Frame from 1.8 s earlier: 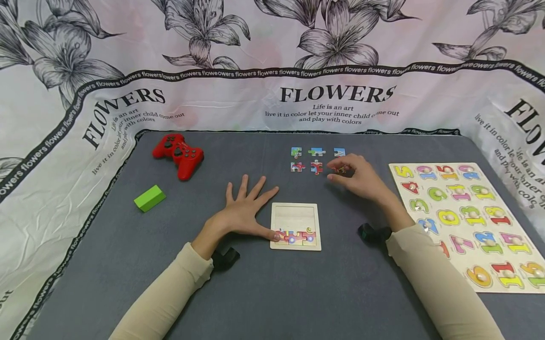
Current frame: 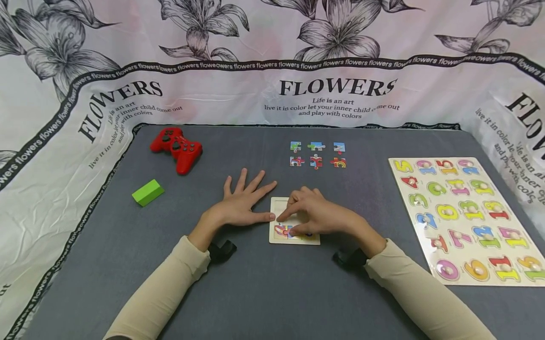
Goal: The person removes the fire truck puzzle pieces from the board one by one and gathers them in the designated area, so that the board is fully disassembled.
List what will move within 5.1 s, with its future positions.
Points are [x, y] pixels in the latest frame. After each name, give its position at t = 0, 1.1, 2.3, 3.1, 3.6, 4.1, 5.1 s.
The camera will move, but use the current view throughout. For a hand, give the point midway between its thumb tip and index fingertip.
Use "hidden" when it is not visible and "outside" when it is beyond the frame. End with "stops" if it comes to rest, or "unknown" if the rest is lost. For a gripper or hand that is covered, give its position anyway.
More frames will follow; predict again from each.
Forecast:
jigsaw corner piece with red and white stripes: [281, 230] [281, 230] [280, 229] [281, 228] [282, 224] [285, 215] [293, 196]
right hand: [289, 228] [289, 227] [285, 233] [284, 232] [285, 227] [289, 218] [297, 198]

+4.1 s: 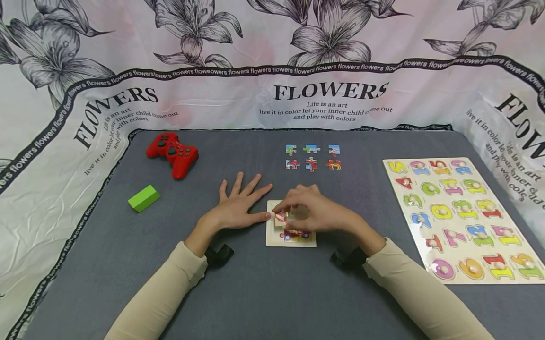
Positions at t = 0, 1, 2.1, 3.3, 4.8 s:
jigsaw corner piece with red and white stripes: [281, 218] [289, 199] [293, 186] [291, 181] [292, 180]
right hand: [285, 221] [293, 200] [297, 186] [294, 182] [299, 204]

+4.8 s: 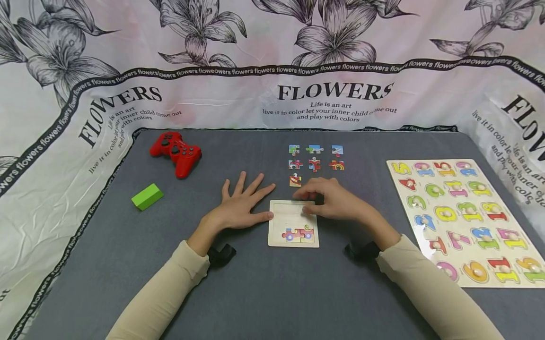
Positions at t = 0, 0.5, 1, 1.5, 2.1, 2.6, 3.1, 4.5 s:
right hand: [302, 204] [299, 220] [298, 232] stops

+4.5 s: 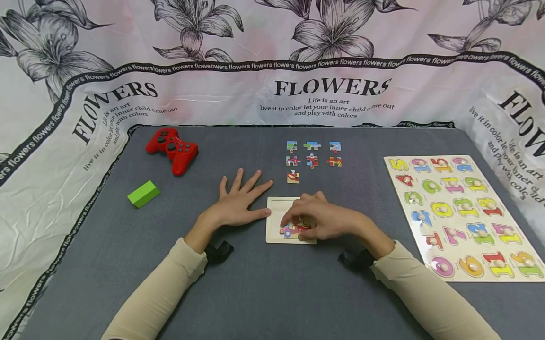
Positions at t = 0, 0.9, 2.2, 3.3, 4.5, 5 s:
jigsaw edge piece with truck wheel: [290, 231] [289, 232] [288, 228] [299, 211] [315, 192] [317, 188]
right hand: [295, 232] [294, 235] [292, 229] [303, 211] [318, 194] [319, 188]

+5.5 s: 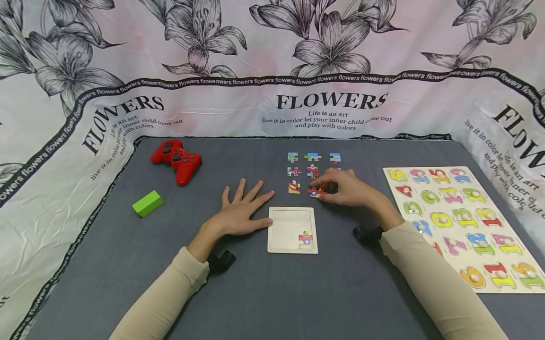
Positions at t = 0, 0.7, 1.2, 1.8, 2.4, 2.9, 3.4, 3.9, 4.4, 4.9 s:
right hand: [318, 192] [319, 190] [323, 192] [322, 192] [321, 189] [321, 188] [318, 188] [313, 199] [308, 219] [304, 236]

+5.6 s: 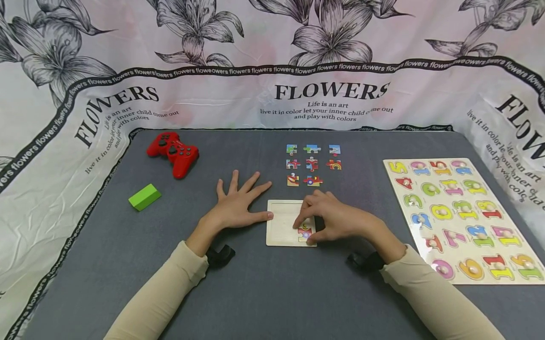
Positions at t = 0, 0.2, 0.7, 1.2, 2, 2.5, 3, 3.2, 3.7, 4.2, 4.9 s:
jigsaw corner piece with truck wheel and yellow tab: [305, 233] [305, 233] [305, 233] [305, 232] [304, 231] [304, 231] [306, 220] [309, 214] [316, 203] [323, 194] [330, 186]
right hand: [305, 237] [305, 238] [307, 238] [307, 237] [307, 238] [306, 237] [309, 224] [311, 218] [317, 206] [324, 196] [331, 187]

